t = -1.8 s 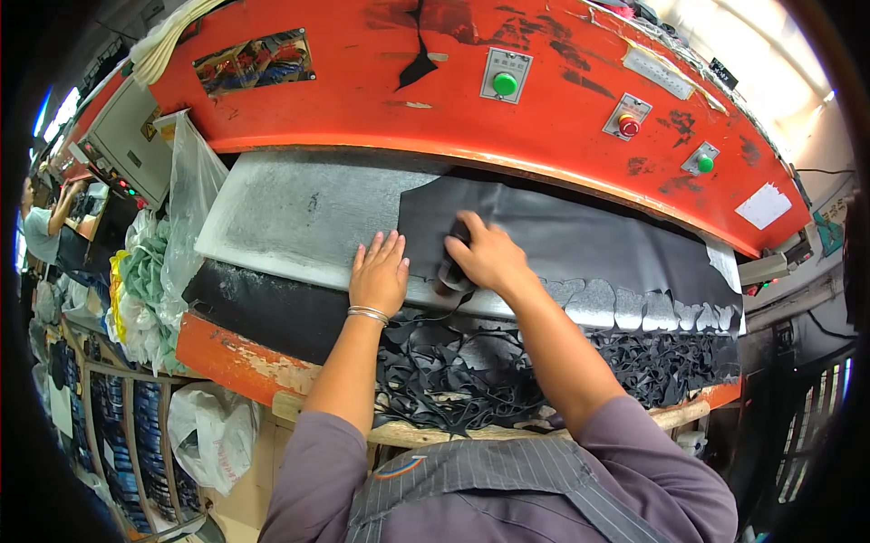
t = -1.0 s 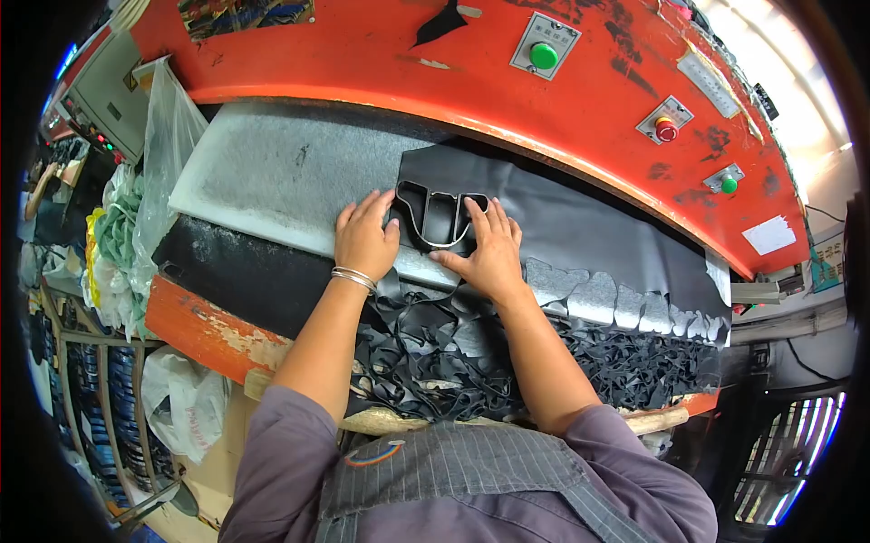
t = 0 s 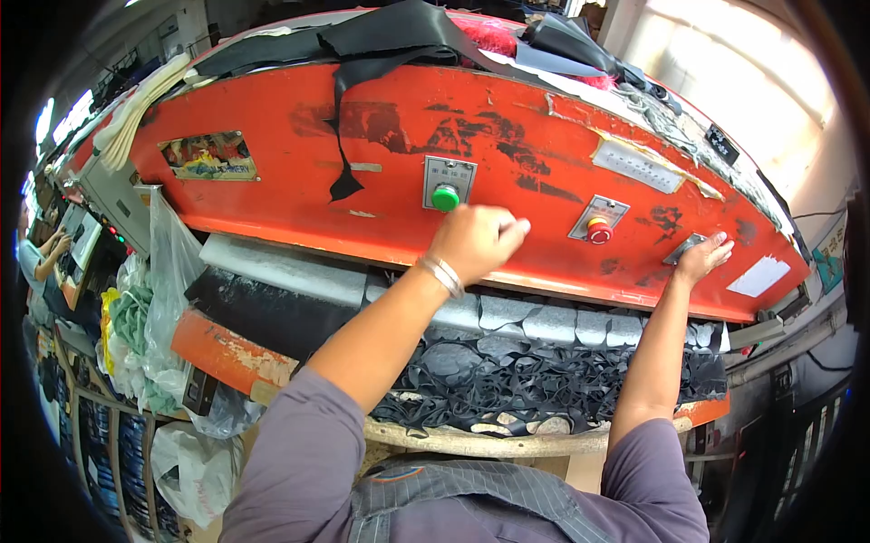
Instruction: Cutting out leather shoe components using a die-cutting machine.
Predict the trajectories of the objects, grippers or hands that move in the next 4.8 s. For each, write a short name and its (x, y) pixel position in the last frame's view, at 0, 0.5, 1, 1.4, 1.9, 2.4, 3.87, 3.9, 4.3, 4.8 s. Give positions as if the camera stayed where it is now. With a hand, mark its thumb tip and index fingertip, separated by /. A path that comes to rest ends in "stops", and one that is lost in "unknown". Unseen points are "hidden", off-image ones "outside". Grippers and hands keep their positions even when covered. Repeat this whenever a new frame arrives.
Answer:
metal cutting die: (400, 268) (398, 271) (396, 274) (409, 264) (459, 261) (461, 269) (453, 274) (453, 274) (439, 270) (499, 268)
sliding cutting table with white board and wooden handle: (455, 333) (422, 335) (424, 328) (422, 310) (422, 310) (422, 310) (437, 330) (435, 329) (455, 327) (455, 327)
left hand: (511, 224)/(497, 237) (396, 420)/(382, 423) (395, 427)/(384, 425) (382, 329)/(378, 321) (429, 294)/(421, 261) (435, 300)/(427, 281) (408, 433)/(404, 427) (407, 431)/(404, 425) (417, 406)/(418, 386) (463, 284)/(455, 248)
right hand: (719, 234)/(729, 242) (682, 256)/(697, 241) (368, 259)/(360, 257) (398, 250)/(397, 247) (488, 277)/(493, 261) (497, 307)/(499, 277) (463, 451)/(459, 428) (466, 450)/(460, 430) (436, 266)/(431, 265) (521, 268)/(538, 249)

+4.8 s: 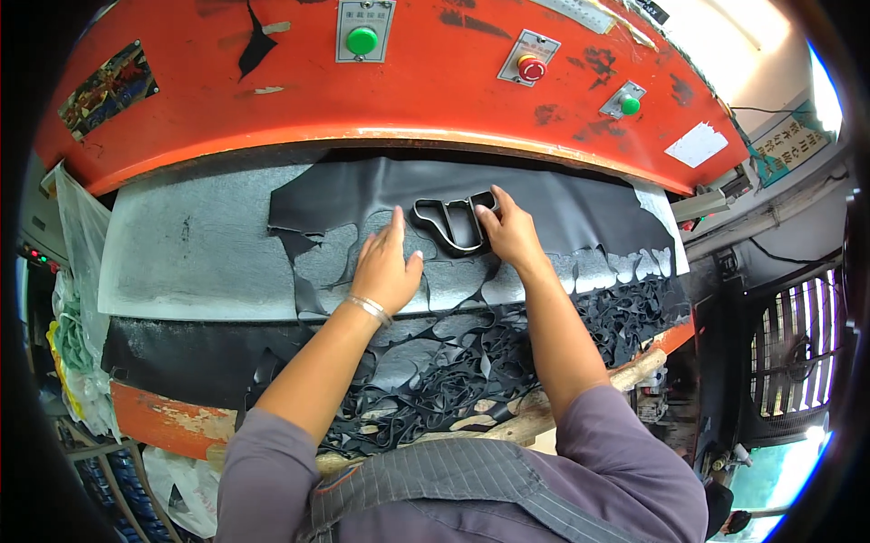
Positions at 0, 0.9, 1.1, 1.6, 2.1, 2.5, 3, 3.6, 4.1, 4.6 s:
metal cutting die: (455, 224) (462, 239) (462, 239) (462, 239) (462, 239) (459, 235) (505, 220) (522, 222) (562, 250) hidden
sliding cutting table with white board and wooden handle: (415, 310) (415, 310) (415, 310) (408, 328) (401, 318) (422, 306) (470, 310) stops
left hand: (416, 256)/(397, 211) (409, 228)/(403, 201) (392, 149)/(379, 157) (421, 462)/(411, 458) (417, 454)/(405, 456) (415, 439)/(412, 431) (481, 263)/(462, 218) (478, 254)/(464, 218) (383, 125)/(371, 138) (499, 446)/(500, 420)
right hand: (483, 220)/(498, 191) (552, 207)/(570, 177) (677, 158)/(703, 154) (456, 464)/(450, 431) (458, 444)/(456, 426) (444, 232)/(435, 228) (522, 218)/(530, 217) (539, 256)/(541, 218) (688, 149)/(709, 142) (519, 438)/(514, 412)

